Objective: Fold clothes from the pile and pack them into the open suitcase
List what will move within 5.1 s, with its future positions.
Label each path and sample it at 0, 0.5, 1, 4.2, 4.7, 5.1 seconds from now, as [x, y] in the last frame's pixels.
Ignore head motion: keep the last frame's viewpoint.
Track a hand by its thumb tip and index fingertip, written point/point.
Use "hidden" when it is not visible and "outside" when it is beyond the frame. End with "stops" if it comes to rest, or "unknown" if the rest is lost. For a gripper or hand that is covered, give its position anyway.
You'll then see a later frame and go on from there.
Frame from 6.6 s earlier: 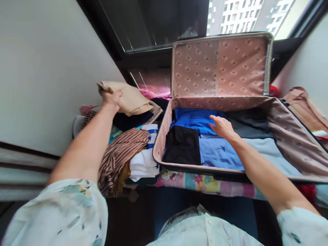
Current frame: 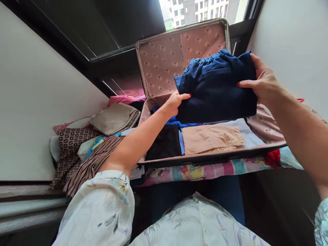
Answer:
navy blue shorts: [216, 89] [220, 136] [222, 112] [217, 104] stops
khaki shorts with pockets: [115, 118] [115, 118] [115, 118] [93, 93] [186, 108] [235, 127]
right hand: [233, 86]/[239, 55] [231, 126]/[228, 116] [233, 106]/[236, 93] [189, 116]/[189, 102] [203, 100]/[201, 91] [239, 116]/[238, 107]

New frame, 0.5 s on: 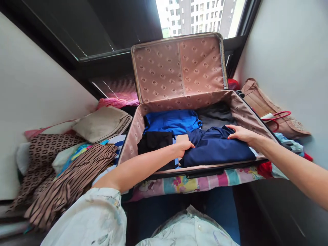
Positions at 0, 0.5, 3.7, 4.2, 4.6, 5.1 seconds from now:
navy blue shorts: [215, 146] [217, 120] [213, 113] stops
khaki shorts with pockets: [101, 124] [101, 124] [76, 99] [182, 119] [232, 139] [228, 140]
right hand: [227, 136]/[223, 125] [228, 115]/[231, 103] [184, 125]/[185, 110] [201, 111]/[198, 101] [235, 127]/[234, 118] [242, 140]/[243, 120]

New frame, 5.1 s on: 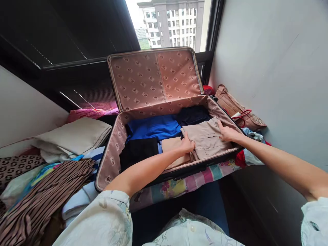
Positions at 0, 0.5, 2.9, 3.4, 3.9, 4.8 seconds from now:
khaki shorts with pockets: [208, 139] [206, 142] [197, 141] stops
cream drawstring shorts: [76, 135] [76, 135] hidden [81, 129] [81, 96] [147, 132]
left hand: [198, 143]/[187, 130] [205, 165]/[208, 150] unknown
right hand: [219, 137]/[218, 119] [212, 146]/[205, 130] [180, 148]/[176, 144] [179, 148]/[176, 144] [151, 124]/[144, 128] [162, 127]/[164, 122]

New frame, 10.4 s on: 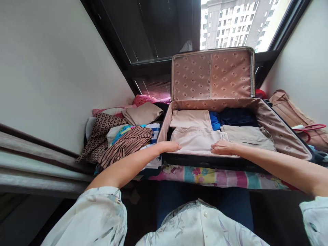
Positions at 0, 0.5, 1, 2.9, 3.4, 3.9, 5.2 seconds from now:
beige elastic-waist shorts: [143, 113] [143, 113] [143, 113] [154, 100] [228, 112] [238, 120] [238, 121]
left hand: [176, 152]/[177, 154] [181, 156]/[187, 137] [184, 143]/[187, 135] [131, 72]/[130, 71] unknown
right hand: [216, 154]/[217, 157] [216, 156]/[201, 143] [211, 150]/[202, 141] [185, 136]/[186, 111] [245, 107]/[242, 107] [248, 111]/[254, 104] [223, 135]/[223, 138]

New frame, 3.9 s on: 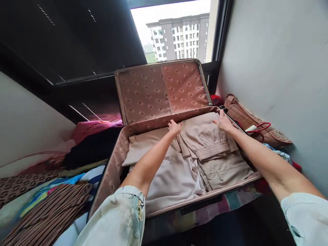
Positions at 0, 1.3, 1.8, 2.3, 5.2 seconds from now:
light blue garment: [279, 153] [279, 153] [279, 153] [279, 153] [283, 163]
left hand: [186, 123]/[180, 119] [156, 192]/[156, 186] [157, 194]/[151, 199] [154, 198]/[147, 206] unknown
right hand: [211, 121]/[215, 113] [193, 158]/[195, 160] [203, 159]/[201, 156] [204, 156]/[202, 154] [302, 166]/[300, 165]

